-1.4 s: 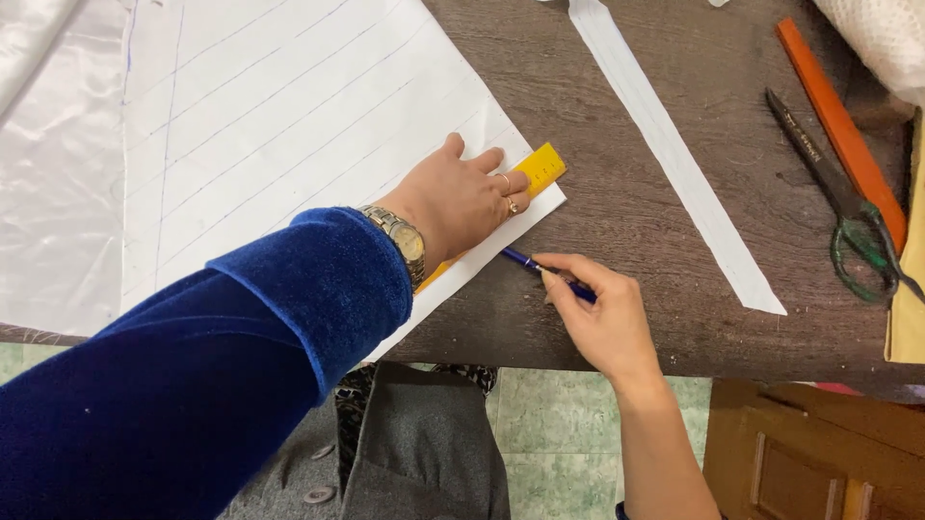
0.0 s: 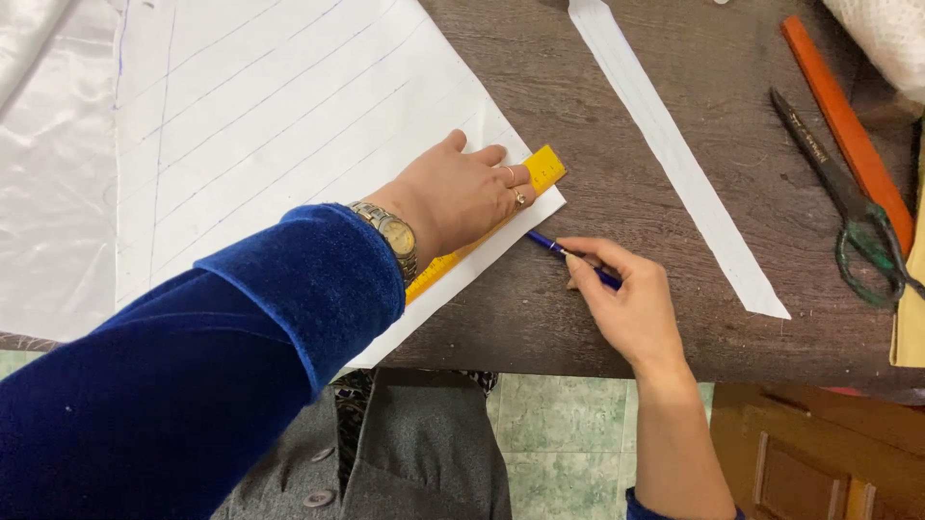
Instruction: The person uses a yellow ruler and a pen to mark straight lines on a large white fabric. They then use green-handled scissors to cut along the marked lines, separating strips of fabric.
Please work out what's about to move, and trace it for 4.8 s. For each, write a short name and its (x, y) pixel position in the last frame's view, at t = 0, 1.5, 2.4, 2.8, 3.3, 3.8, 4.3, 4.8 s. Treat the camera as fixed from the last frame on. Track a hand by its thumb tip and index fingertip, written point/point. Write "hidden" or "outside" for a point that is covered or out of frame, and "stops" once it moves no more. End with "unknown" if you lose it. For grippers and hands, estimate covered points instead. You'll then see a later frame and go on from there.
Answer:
yellow ruler: (425, 277) (427, 279) (325, 343) (332, 340) (332, 342) (330, 333) (299, 305) (305, 309)
blue pen: (569, 257) (622, 214) (550, 152) (553, 150) (552, 151) (629, 61) (659, 80) (606, 136)
left hand: (470, 206)/(516, 194) (475, 202)/(520, 191) (279, 376)/(248, 350) (290, 415)/(237, 378) (306, 399)/(267, 370) (279, 406)/(252, 374) (261, 378)/(216, 351) (265, 371)/(225, 347)
right hand: (573, 261)/(561, 241) (637, 231)/(627, 216) (567, 178)/(562, 185) (571, 173)/(565, 180) (571, 173)/(564, 178) (636, 90)/(636, 70) (639, 86)/(647, 64) (585, 145)/(567, 126)

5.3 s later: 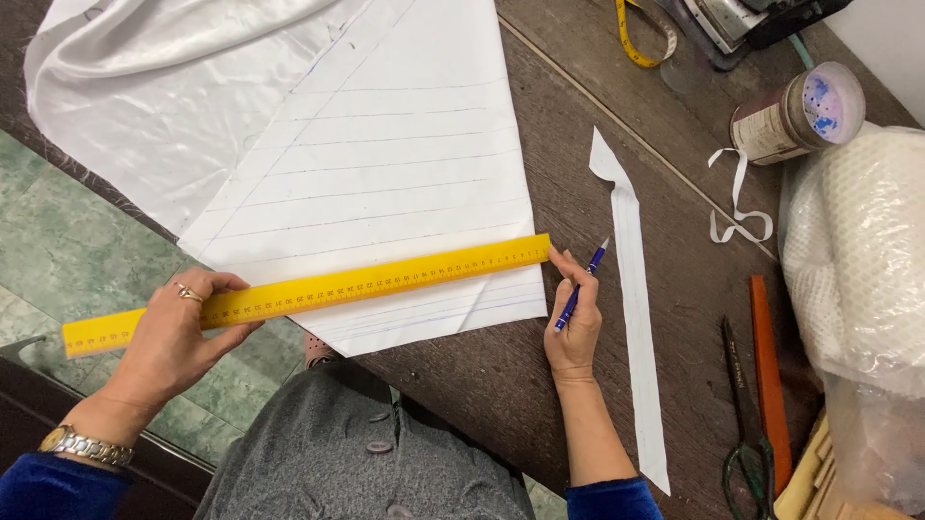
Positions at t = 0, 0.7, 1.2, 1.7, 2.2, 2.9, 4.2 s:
left hand: (253, 323)/(239, 286) (256, 323)/(241, 287) (255, 321)/(242, 286) (256, 322)/(243, 287) (257, 321)/(243, 286) (260, 320)/(243, 285) (317, 297)/(334, 301)

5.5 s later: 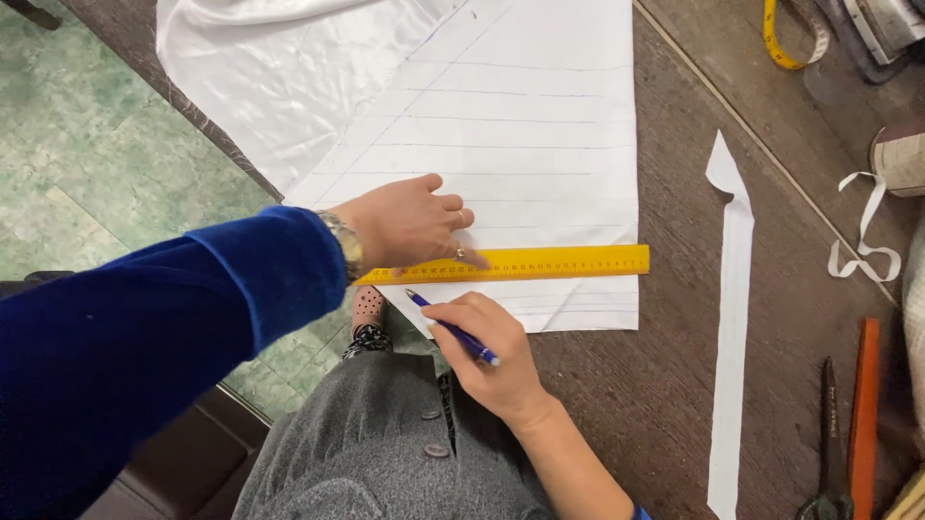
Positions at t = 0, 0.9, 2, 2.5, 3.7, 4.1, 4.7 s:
yellow ruler: (419, 269) (430, 271) (429, 270) (429, 272) (464, 276) (529, 270) (549, 268)
blue pen: (452, 328) (420, 330) (490, 323) (532, 324) (591, 325) (587, 323) (645, 320)
left hand: (399, 274)/(443, 254) (425, 250)/(507, 253) (427, 249)/(507, 253) (436, 249)/(497, 252) (485, 254)/(520, 251) (517, 253)/(574, 260) (522, 251)/(577, 259)
right hand: (431, 327)/(419, 312) (401, 322)/(388, 312) (474, 317)/(463, 305) (519, 315)/(507, 302) (584, 311)/(574, 299) (581, 310)/(572, 299) (642, 305)/(634, 294)

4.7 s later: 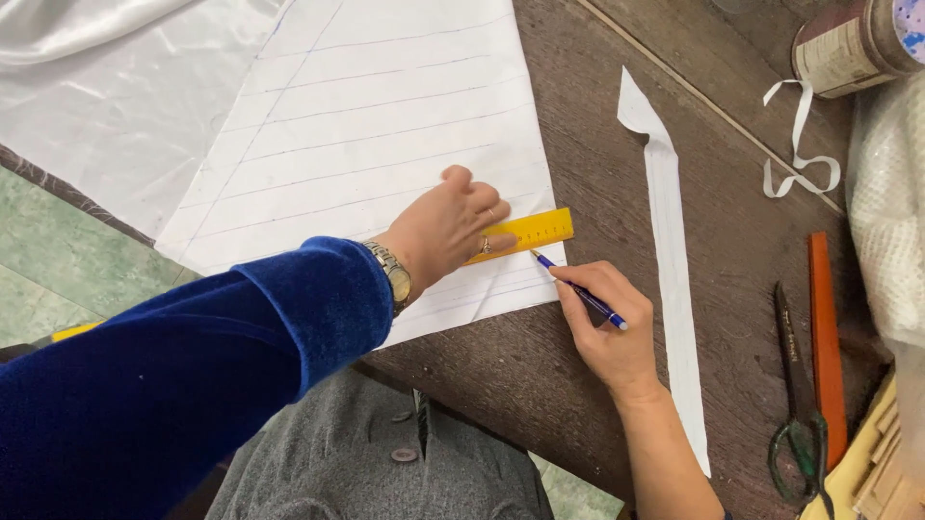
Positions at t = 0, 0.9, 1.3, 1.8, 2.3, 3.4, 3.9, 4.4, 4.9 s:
yellow ruler: (474, 253) (512, 235) (509, 236) (383, 274) (343, 277) (315, 278) (322, 285) (342, 276) (318, 285)
blue pen: (578, 289) (610, 276) (635, 271) (593, 222) stops
green-handled scissors: (801, 397) (801, 397) (801, 397) (801, 397) (791, 398) (625, 419) (517, 381) (516, 377) (416, 452)
left hand: (442, 241)/(502, 237) (453, 245)/(511, 249) (442, 246)/(506, 249) (408, 249)/(473, 254) (396, 248)/(428, 253) (344, 268)/(418, 256) (346, 275)/(408, 262) (347, 273)/(415, 264) (344, 273)/(407, 263)
right hand: (561, 278)/(549, 269) (593, 263)/(585, 257) (623, 255)/(613, 249) (663, 282)/(664, 240) (781, 450)/(816, 408) (593, 399)/(585, 414) (511, 358)/(486, 373) (507, 349)/(486, 368) (415, 430)/(390, 435)

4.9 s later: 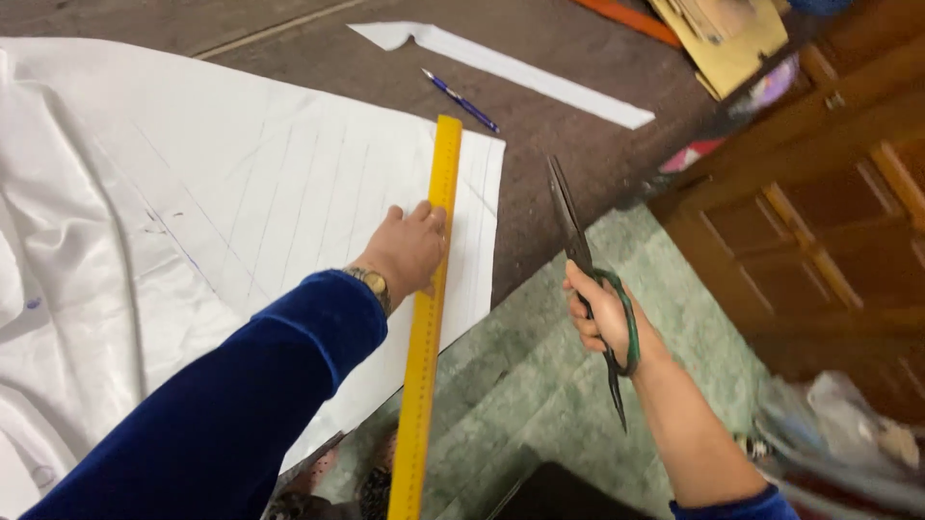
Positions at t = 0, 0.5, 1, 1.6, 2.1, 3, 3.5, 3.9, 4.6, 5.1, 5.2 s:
green-handled scissors: (582, 263) (506, 438) (469, 483) (460, 491) (459, 492) (458, 497) (458, 505) (464, 506) (460, 508) (457, 494) (451, 484)
left hand: (426, 292)/(437, 242) (436, 295)/(445, 231) (434, 300)/(447, 231) (434, 317)/(439, 238) stops
right hand: (567, 262)/(563, 290) (506, 434)/(480, 463) (468, 479)/(439, 500) (460, 491)/(432, 514) (457, 496)/(429, 519) (460, 502)/outside (463, 507)/outside (474, 509)/outside (471, 511)/outside (464, 494)/(426, 516) (454, 484)/(425, 515)

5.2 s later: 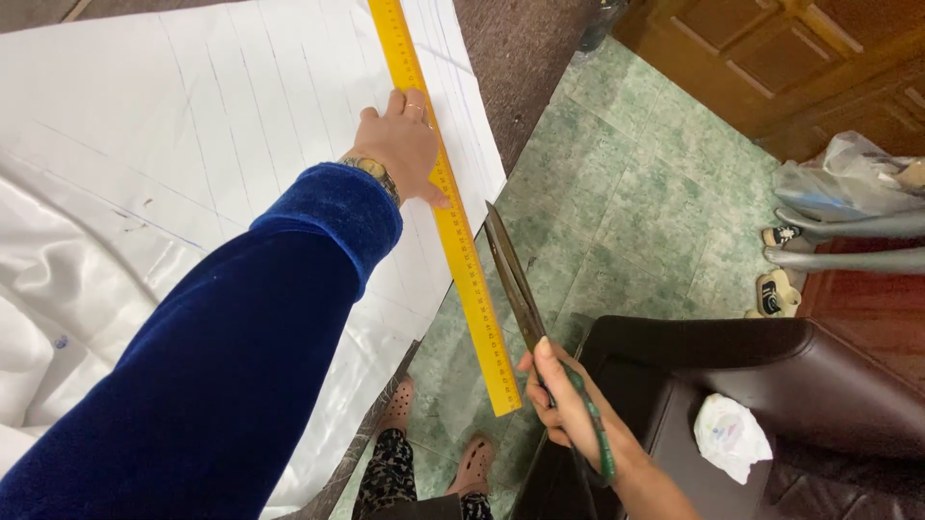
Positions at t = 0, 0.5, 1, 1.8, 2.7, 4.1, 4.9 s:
green-handled scissors: (535, 339) (528, 339) (527, 339) (528, 340) (519, 316) (522, 318) (515, 295)
right hand: (537, 340)/(521, 377) (515, 343)/(538, 343) (514, 342)/(539, 344) (517, 342)/(542, 346) (505, 317)/(517, 323) (506, 319)/(513, 372) (500, 296)/(522, 309)

